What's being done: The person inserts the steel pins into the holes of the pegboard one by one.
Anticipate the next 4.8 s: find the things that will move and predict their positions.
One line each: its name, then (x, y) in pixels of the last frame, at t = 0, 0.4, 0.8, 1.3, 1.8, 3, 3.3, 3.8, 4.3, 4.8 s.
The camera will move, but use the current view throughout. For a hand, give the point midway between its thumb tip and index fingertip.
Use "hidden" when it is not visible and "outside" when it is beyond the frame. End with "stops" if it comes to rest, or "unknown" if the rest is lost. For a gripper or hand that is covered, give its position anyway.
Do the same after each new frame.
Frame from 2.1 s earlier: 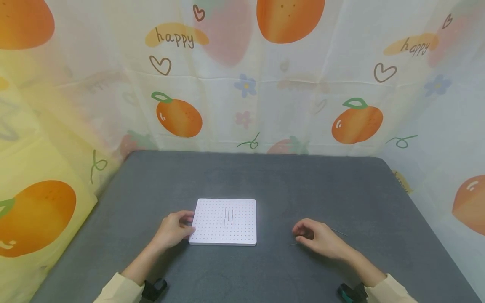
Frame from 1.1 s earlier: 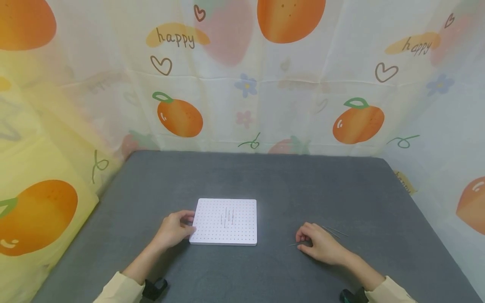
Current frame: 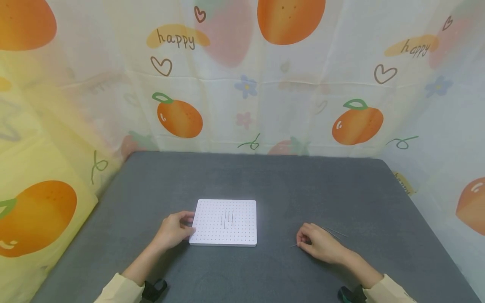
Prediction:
thin steel pin: (296, 246) (296, 237) (290, 223) (274, 221) (257, 220) (235, 224) stops
right hand: (293, 242) (291, 235) (286, 222) (272, 221) (254, 220) (233, 221) (230, 222) (229, 224) (230, 224) (238, 223)

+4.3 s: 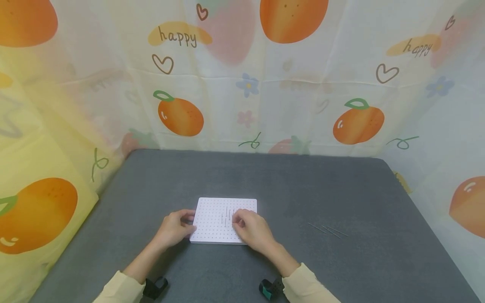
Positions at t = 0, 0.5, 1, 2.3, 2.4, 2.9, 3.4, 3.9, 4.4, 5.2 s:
thin steel pin: (317, 226) (317, 226) (317, 226) (317, 226) (317, 226) (314, 225) (314, 225) (313, 225) (314, 226) (307, 218)
right hand: (231, 223) (239, 222) (257, 217) (310, 222) (311, 222) (312, 224) (311, 226) (311, 227) (312, 227) (304, 215)

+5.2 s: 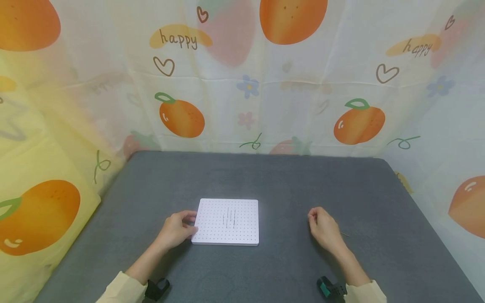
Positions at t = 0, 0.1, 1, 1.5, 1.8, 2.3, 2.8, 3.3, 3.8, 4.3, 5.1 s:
thin steel pin: (308, 218) (305, 216) (280, 211) (268, 209) (261, 209) (249, 210) (242, 211) stops
right hand: (306, 216) (302, 215) (276, 211) (266, 209) (258, 208) (247, 209) (240, 210) (239, 212) (238, 213) (240, 212) (261, 213)

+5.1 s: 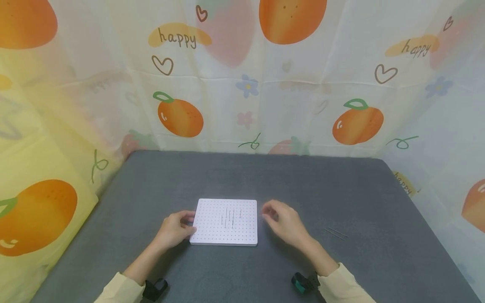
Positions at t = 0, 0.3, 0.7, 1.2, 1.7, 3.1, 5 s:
thin steel pin: (330, 232) (330, 232) hidden hidden hidden (331, 232) (320, 220)
right hand: (259, 213) (269, 213) (283, 214) (304, 217) (320, 222) (326, 232) (317, 219)

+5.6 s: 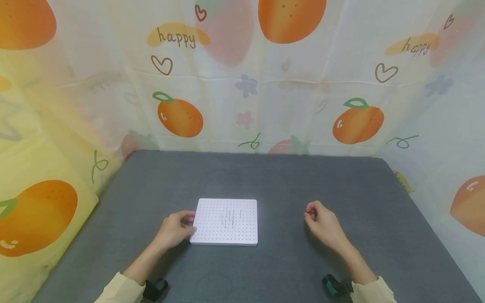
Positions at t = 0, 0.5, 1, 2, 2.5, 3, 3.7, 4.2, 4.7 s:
thin steel pin: (305, 213) (289, 211) (271, 213) (247, 214) (242, 217) (240, 220) stops
right hand: (302, 213) (286, 211) (268, 212) (244, 212) (238, 216) (238, 217) (238, 219) (246, 217) (264, 214)

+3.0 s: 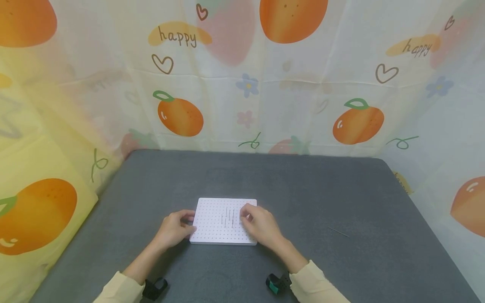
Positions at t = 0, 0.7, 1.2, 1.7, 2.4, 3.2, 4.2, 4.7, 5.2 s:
right hand: (238, 217) (238, 218) (246, 217) (264, 214) (296, 209) (329, 221) (328, 229) stops

